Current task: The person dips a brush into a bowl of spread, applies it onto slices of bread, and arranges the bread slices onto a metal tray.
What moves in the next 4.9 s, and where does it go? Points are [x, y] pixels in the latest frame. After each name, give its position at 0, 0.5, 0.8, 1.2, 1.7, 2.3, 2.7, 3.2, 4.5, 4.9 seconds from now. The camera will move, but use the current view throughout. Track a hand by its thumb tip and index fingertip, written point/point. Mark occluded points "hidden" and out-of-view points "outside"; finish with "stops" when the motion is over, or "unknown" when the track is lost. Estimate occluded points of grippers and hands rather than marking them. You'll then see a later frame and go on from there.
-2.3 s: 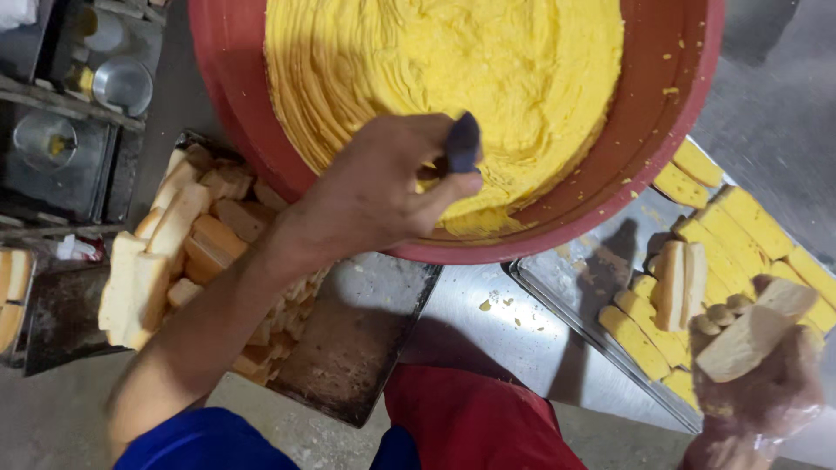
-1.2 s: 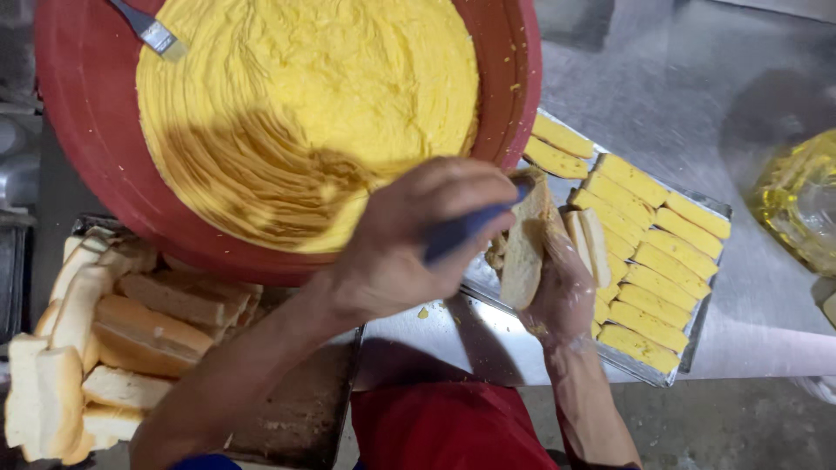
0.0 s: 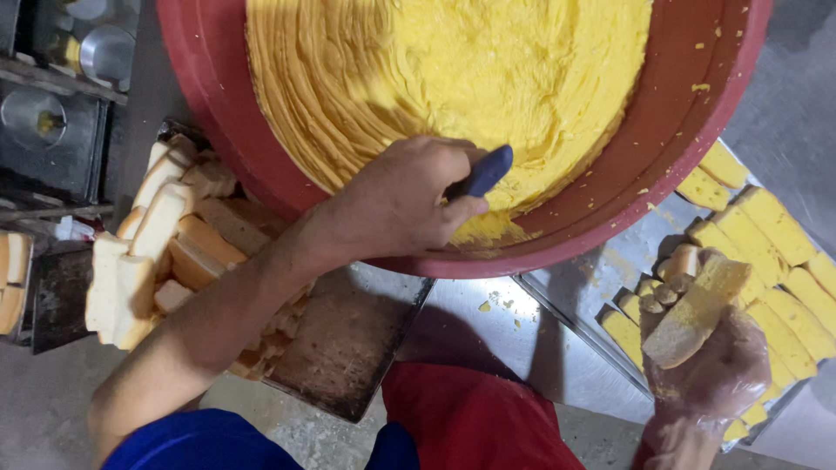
blue-handled pastry brush: [481, 180] [541, 200] [647, 370] [647, 417] [689, 161] [648, 122] [467, 156] [448, 137] [664, 271] [690, 364]
bread slice: [696, 311] [677, 280] [705, 275] [707, 275] [665, 286] [687, 298] [699, 301] [701, 287] [715, 259] [729, 262]
left hand: [487, 209]/[471, 196] [558, 243]/[559, 223] [663, 375]/[694, 365] [656, 404]/[697, 388] [717, 197]/[718, 171] [680, 152]/[672, 133] [467, 194]/[436, 191] [463, 140]/[466, 133] [693, 275]/[691, 258] [695, 396]/[711, 380]
right hand: [740, 310]/[705, 259] [737, 273]/[696, 225] [769, 269]/[730, 209] [791, 269]/[754, 208] [718, 281]/[671, 245] [755, 282]/[691, 232] [722, 310]/[701, 269] [756, 292]/[730, 253] [810, 257]/[752, 195] [824, 263]/[795, 200]

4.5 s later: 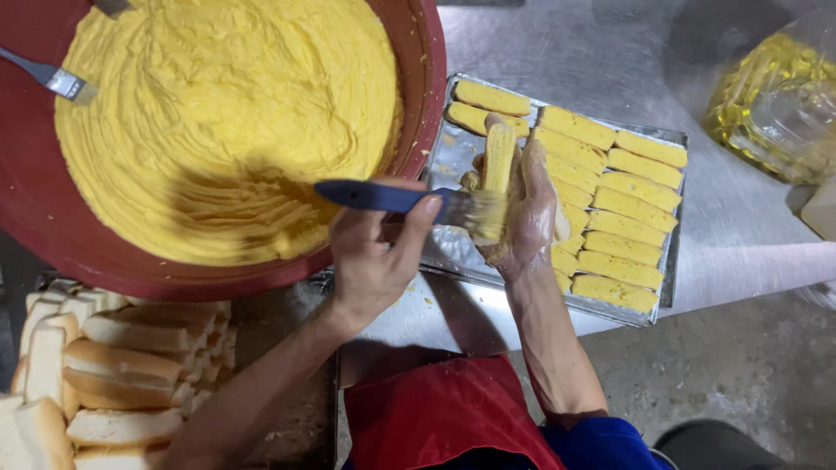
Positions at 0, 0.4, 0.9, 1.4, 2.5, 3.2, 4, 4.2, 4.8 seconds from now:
blue-handled pastry brush: [415, 201] [443, 256] [457, 228] [436, 219] [263, 169] [454, 279] [352, 278] [351, 274] [302, 281]
bread slice: [495, 176] [505, 173] [501, 181] [499, 198] [490, 234] [484, 200] [468, 134] [461, 138] [485, 147]
left hand: [433, 193]/[428, 182] [464, 278]/[456, 259] [485, 247]/[478, 227] [469, 211]/[468, 196] [280, 171]/[283, 167] [459, 260]/[466, 247] [379, 272]/[367, 256] [379, 271]/[365, 256] [334, 278]/[319, 264]
right hand: [540, 141]/[490, 119] [549, 140]/[518, 108] [540, 158]/[501, 131] [517, 182]/[495, 159] [506, 214]/[481, 199] [503, 190]/[476, 170] [474, 135]/[480, 100] [470, 150]/[449, 109] [533, 140]/[546, 103]

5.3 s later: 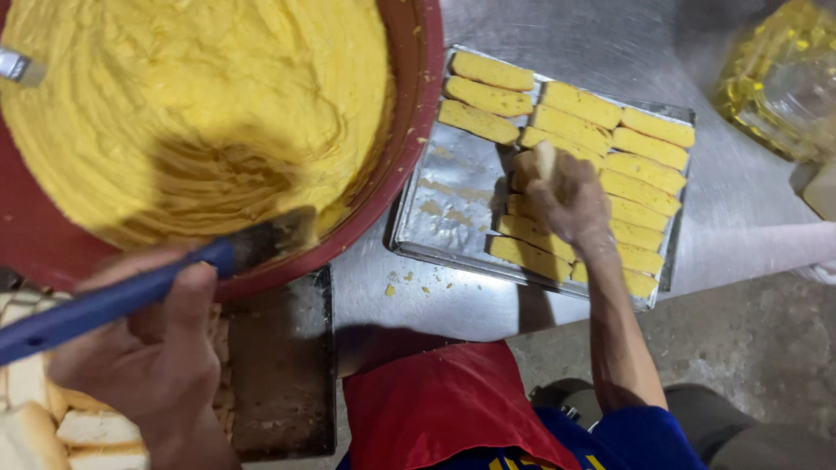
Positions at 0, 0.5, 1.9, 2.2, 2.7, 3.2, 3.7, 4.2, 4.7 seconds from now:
blue-handled pastry brush: [157, 283] [215, 189] [398, 181] [402, 132] [352, 78] [268, 187] [218, 179] [401, 175] [399, 88]
bread slice: [545, 163] [579, 200] [450, 193] [451, 202] [458, 217] [495, 216] [483, 196] [460, 177] [459, 196]
left hand: [195, 268]/[173, 258] [239, 196]/[229, 197] [432, 164]/[426, 142] [419, 159]/[423, 152] [385, 97]/[375, 91] [281, 213]/[264, 206] [246, 195]/[250, 174] [429, 211]/[425, 196] [429, 121]/[430, 113]
right hand: [533, 194]/[554, 164] [602, 186]/[607, 156] [480, 170]/[446, 155] [483, 172]/[454, 165] [481, 189]/[451, 171] [529, 185]/[485, 180] [531, 165]/[486, 146] [505, 157]/[462, 124] [489, 175]/[456, 160]

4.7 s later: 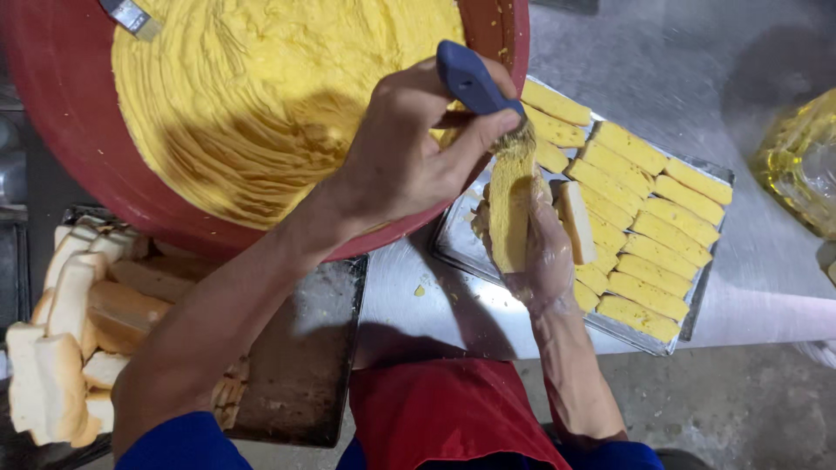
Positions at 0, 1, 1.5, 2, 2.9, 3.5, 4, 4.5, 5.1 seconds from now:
blue-handled pastry brush: [483, 98] [262, 162] [463, 198] [511, 299] [502, 308] [314, 156] [298, 166] [522, 300] [501, 216]
bread slice: [512, 206] [529, 202] [514, 211] [521, 193] [528, 211] [525, 230] [553, 205] [531, 205] [526, 202]
left hand: [507, 132]/[507, 125] [291, 177]/[288, 173] [493, 188]/[496, 176] [501, 286]/[530, 280] [521, 293]/[526, 276] [344, 186]/[344, 172] [311, 199]/[307, 204] [522, 280]/[532, 272] [515, 237]/[521, 227]
right hand: [538, 192]/[505, 174] [569, 204]/[546, 175] [549, 189]/[509, 170] [558, 179]/[518, 172] [571, 186]/[526, 174] [587, 195]/[510, 187] [523, 206]/[546, 201] [588, 189]/[524, 176] [593, 185]/[520, 178]

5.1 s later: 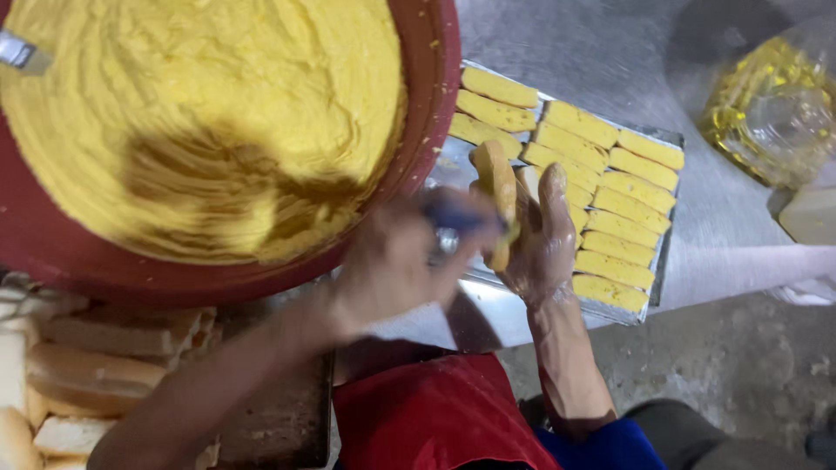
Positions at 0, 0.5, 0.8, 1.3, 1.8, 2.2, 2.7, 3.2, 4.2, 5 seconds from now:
blue-handled pastry brush: [468, 219] [391, 255] [298, 241] [290, 245] [283, 262] [210, 245] [174, 173] [303, 197] [410, 172] [366, 63]
bread slice: [496, 198] [542, 182] [470, 164] [465, 164] [488, 170] stops
bread slice: [529, 185] [529, 185] [529, 185] [529, 185] [539, 189] [545, 191] [599, 212] [537, 210] [462, 214] [459, 214]
left hand: [484, 240]/[489, 228] [433, 265]/[426, 253] [343, 236]/[328, 216] [340, 242]/[325, 222] [324, 258]/[307, 236] [247, 240]/[231, 228] [233, 182]/[214, 167] [319, 218]/[304, 192] [463, 221]/[462, 210] [402, 83]/[396, 73]
right hand: [562, 176]/[490, 174] [556, 177]/[519, 165] [478, 188]/[471, 136] [459, 179]/[469, 122] [492, 157]/[488, 129] [530, 215]/[559, 180] [649, 203]/[600, 182] [601, 206]/[574, 177] [505, 185]/[479, 158] [508, 191]/[473, 169]

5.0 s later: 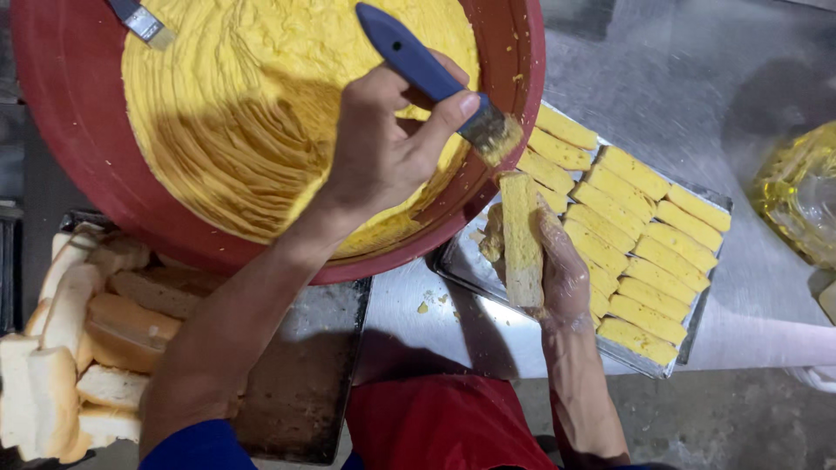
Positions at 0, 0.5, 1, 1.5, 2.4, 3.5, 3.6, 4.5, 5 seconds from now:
blue-handled pastry brush: [440, 85] [492, 301] [298, 171] [349, 201] [487, 174] [321, 144] [327, 190] [519, 271] [522, 321]
bread slice: [521, 240] [529, 209] [573, 226] [576, 239] [522, 217] [531, 259] [534, 253] [533, 225] [548, 232]
left hand: [472, 108]/[466, 97] [498, 308]/[506, 294] [326, 187]/[323, 177] [354, 222]/[346, 211] [511, 214]/[527, 209] [344, 173]/[336, 165] [339, 218]/[314, 216] [521, 267]/[530, 263] [528, 325]/[531, 317]
right hand: [549, 218]/[515, 192] [564, 207]/[536, 181] [605, 216]/[575, 187] [615, 230]/[581, 202] [560, 214]/[534, 191] [565, 235]/[511, 216] [567, 239]/[524, 215] [561, 214]/[529, 197] [580, 203]/[529, 198]

